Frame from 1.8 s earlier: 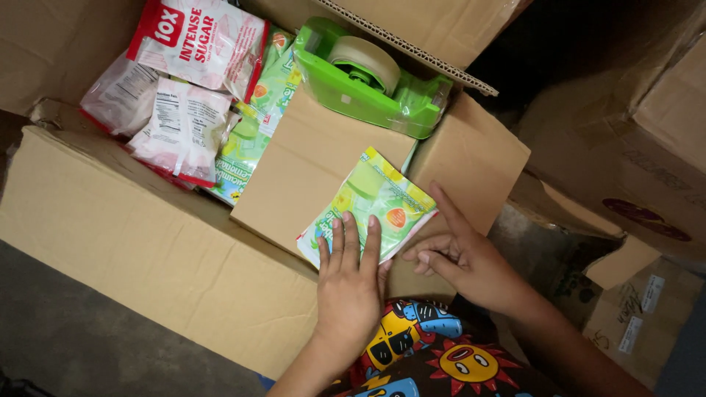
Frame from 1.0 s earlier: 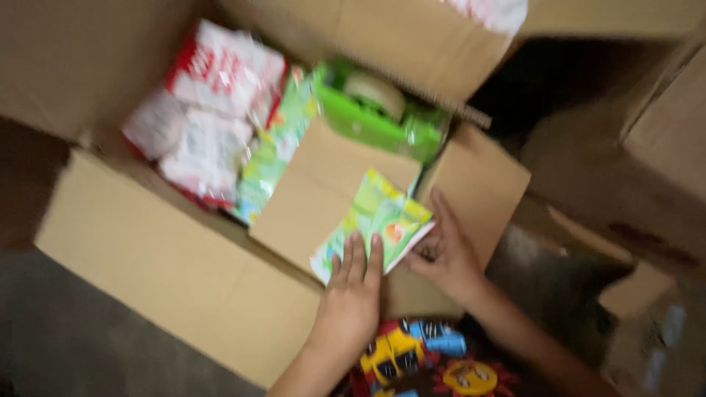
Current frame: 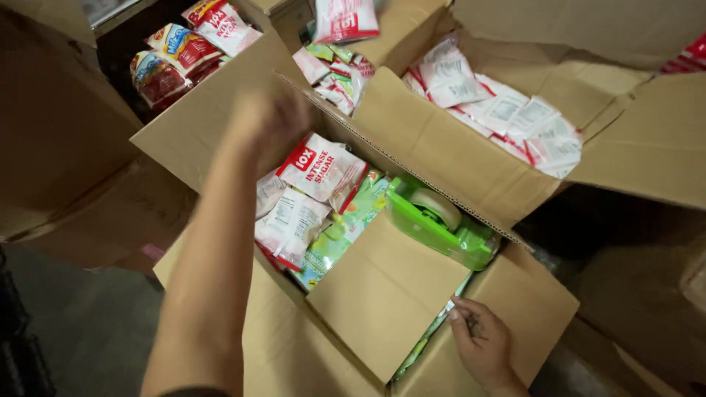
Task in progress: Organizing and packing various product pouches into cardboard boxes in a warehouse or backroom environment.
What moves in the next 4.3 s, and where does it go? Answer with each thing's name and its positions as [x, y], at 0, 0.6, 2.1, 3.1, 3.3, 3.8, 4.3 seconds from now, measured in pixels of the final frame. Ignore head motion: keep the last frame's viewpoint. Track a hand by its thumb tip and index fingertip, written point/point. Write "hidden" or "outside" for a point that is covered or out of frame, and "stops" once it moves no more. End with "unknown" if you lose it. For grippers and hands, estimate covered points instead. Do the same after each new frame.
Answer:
red and white 10X sugar pouch: [292, 226] [292, 226] [453, 345] [502, 341] [497, 341] [451, 347] [418, 285]
green cucumber lemonade pouch: hidden hidden hidden [384, 269] [369, 263] [377, 313] [369, 267]
left hand: [279, 87]/[289, 97] [284, 210]/[291, 193] [287, 172]/[277, 172] [377, 298]/[396, 263] [360, 268]/[368, 243] [365, 353]/[378, 301] [366, 301]/[358, 275]
right hand: [454, 313]/[454, 299] [453, 305]/[452, 294] [478, 337]/[470, 322] [530, 327]/[526, 308] [528, 329]/[523, 310] [464, 332]/[460, 308] [491, 301]/[480, 271]

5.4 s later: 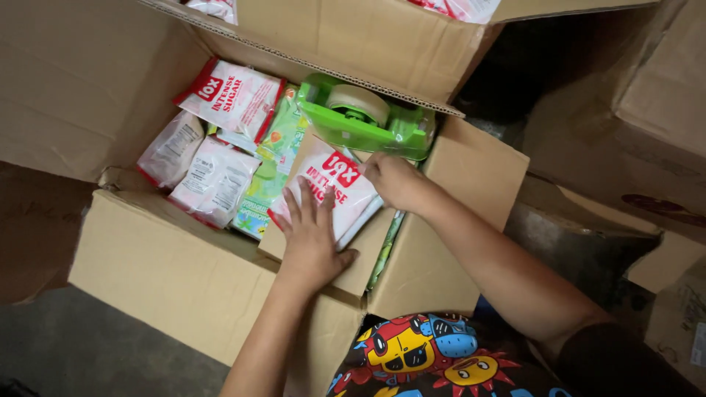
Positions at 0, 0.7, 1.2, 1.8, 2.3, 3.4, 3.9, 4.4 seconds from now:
red and white 10X sugar pouch: [325, 193] [373, 231] [374, 231] [373, 232] [373, 232] [377, 233] [359, 244] [398, 208]
green cucumber lemonade pouch: [355, 221] [415, 236] [414, 238] [415, 240] [414, 241] [413, 249] [368, 270] [353, 239]
left hand: [356, 258]/[327, 187] [406, 295]/[379, 216] [403, 297]/[384, 220] [404, 298]/[383, 219] [404, 300]/[382, 221] [402, 297]/[383, 222] [343, 320]/[352, 227] [356, 293]/[332, 234]
right hand: [363, 168]/[376, 171] [428, 84]/[428, 78] [382, 106]/[394, 129] [446, 136]/[448, 139] [446, 235]/[439, 175] [424, 262]/[444, 195] [405, 243]/[443, 167] [386, 269]/[373, 208]

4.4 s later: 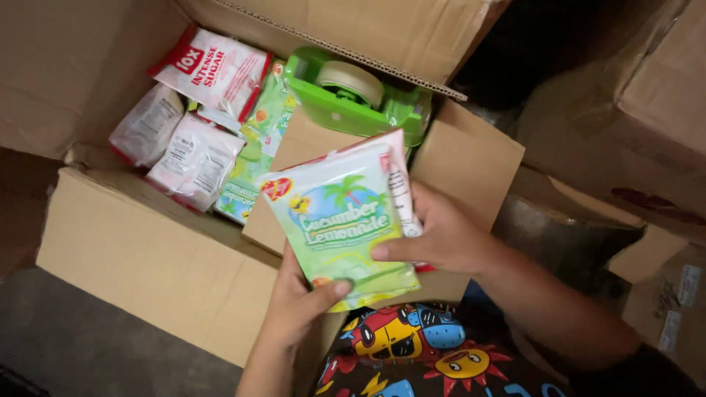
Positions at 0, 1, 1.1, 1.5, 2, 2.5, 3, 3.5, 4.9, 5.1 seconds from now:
red and white 10X sugar pouch: [392, 198] [405, 225] [410, 224] [396, 226] [405, 226] [404, 227] [406, 227] [399, 230] [351, 249] [362, 210]
green cucumber lemonade pouch: [344, 229] [384, 211] [388, 211] [379, 214] [384, 212] [390, 213] [383, 217] [380, 215] [339, 223] [353, 229]
left hand: [346, 284]/[322, 223] [398, 275]/[363, 203] [400, 279]/[365, 205] [392, 274]/[386, 214] [393, 275]/[385, 218] [394, 278]/[386, 217] [391, 282]/[385, 221] [392, 277]/[387, 220] [319, 297]/[323, 223] [345, 321]/[314, 225]
right hand: [378, 261]/[365, 198] [429, 212]/[451, 176] [444, 215]/[448, 137] [445, 219]/[419, 200] [412, 84]/[414, 98] [419, 86]/[413, 77] [466, 117]/[464, 112] [401, 246]/[417, 187] [390, 213]/[425, 153] [401, 242]/[382, 173]

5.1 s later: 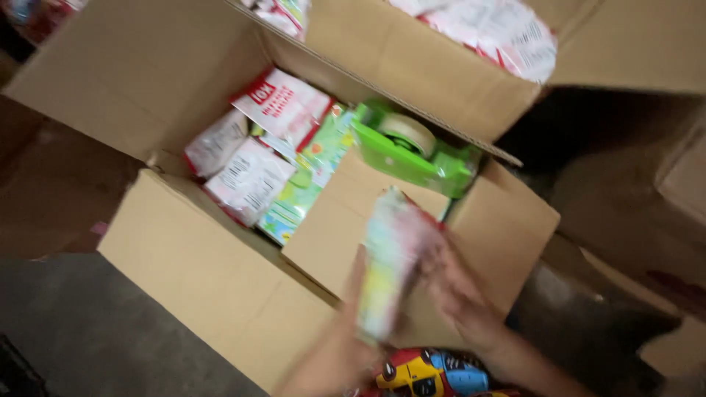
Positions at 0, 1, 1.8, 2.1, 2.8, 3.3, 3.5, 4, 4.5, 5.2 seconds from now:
green cucumber lemonade pouch: [382, 265] [372, 137] outside outside outside outside outside hidden hidden hidden
red and white 10X sugar pouch: [282, 106] [282, 106] [285, 115] [284, 124] [383, 245] [376, 236] [378, 237] [458, 258] [379, 233] [351, 220]
green cucumber lemonade pouch: hidden hidden hidden hidden [275, 113] [267, 115] [257, 114] [348, 231] [326, 259] [369, 275]
left hand: [379, 353]/[361, 255] [313, 219]/[306, 217] [270, 213]/[271, 203] [256, 210]/[249, 194] [249, 124]/[247, 123] [254, 144]/[248, 141] [229, 119]/[228, 121] [297, 218]/[307, 218] [302, 234]/[293, 240] [366, 293]/[345, 223]
right hand: [443, 285]/[428, 217] [354, 124]/[353, 119] [286, 158]/[279, 121] [324, 141]/[314, 127] [411, 273]/[414, 236] [407, 281]/[406, 250] [405, 280]/[407, 245] [459, 340]/[468, 302] [339, 286]/[346, 237] [382, 231]/[378, 206]

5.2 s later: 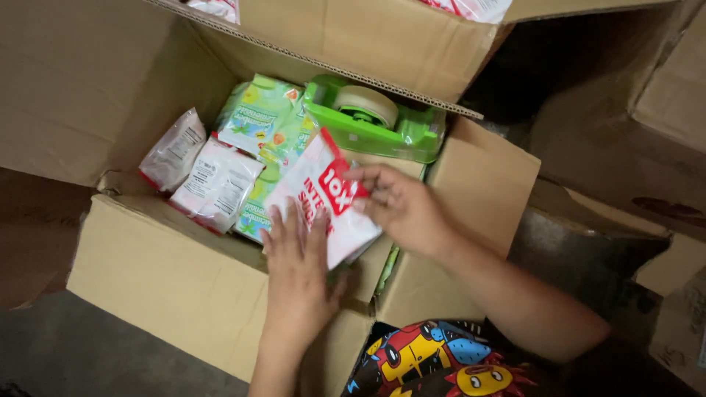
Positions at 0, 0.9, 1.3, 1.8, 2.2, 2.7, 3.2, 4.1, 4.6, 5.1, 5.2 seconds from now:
red and white 10X sugar pouch: [324, 203] [341, 203] [362, 223] [366, 228] [368, 234] [373, 233] [371, 233] [383, 241] [426, 265] [417, 261] [417, 261]
green cucumber lemonade pouch: [351, 256] [372, 233] [408, 228] [413, 231] [415, 235] [419, 236] [428, 213] [402, 253] [388, 241] [387, 228] [385, 227]
left hand: [351, 274]/[314, 208] [340, 251]/[341, 204] [369, 275]/[361, 223] [376, 276]/[365, 227] [378, 274]/[365, 231] [383, 279]/[370, 230] [392, 272]/[384, 228] [375, 306]/[369, 239] [349, 257]/[365, 228] [431, 301]/[386, 221] [427, 295]/[384, 224]
right hand: [356, 209]/[348, 183] [375, 184]/[384, 171] [438, 81]/[431, 77] [390, 110]/[391, 110] [455, 135]/[455, 129] [461, 210]/[440, 180] [403, 255]/[411, 191] [407, 257]/[458, 169] [429, 218]/[422, 197] [454, 263]/[405, 241] [449, 283]/[405, 232]

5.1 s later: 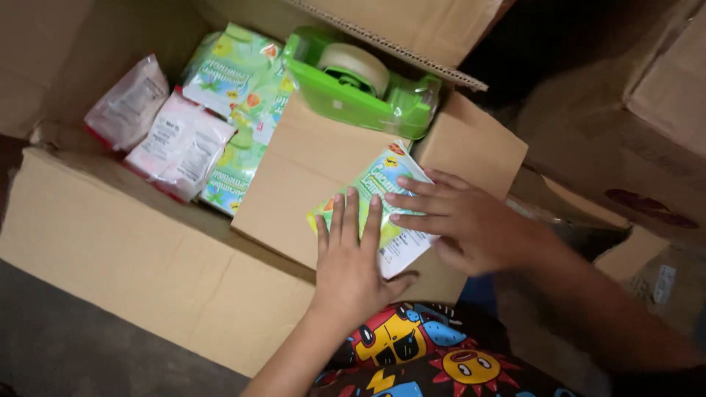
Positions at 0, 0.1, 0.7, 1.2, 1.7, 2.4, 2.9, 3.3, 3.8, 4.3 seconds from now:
red and white 10X sugar pouch: [402, 240] [401, 241] [398, 225] [405, 213] [402, 213] [399, 217] [401, 213] [401, 205] [394, 218] [394, 221]
green cucumber lemonade pouch: [372, 204] [368, 203] [359, 201] [361, 200] [360, 204] [356, 206] stops
left hand: [411, 282]/[372, 197] [407, 275]/[370, 200] [393, 254]/[367, 205] [383, 244]/[370, 208] [383, 244]/[369, 210] [380, 247]/[365, 211] [380, 245]/[362, 209] [379, 249]/[339, 207] [377, 249]/[358, 209] [377, 250]/[358, 211]
right hand: [438, 244]/[391, 219] [431, 265]/[392, 209] [424, 234]/[389, 205] [439, 134]/[422, 118] [403, 62]/[409, 85] [445, 96]/[443, 94] [465, 164]/[452, 144] [373, 231]/[394, 166] [389, 247]/[399, 171] [397, 244]/[418, 178]

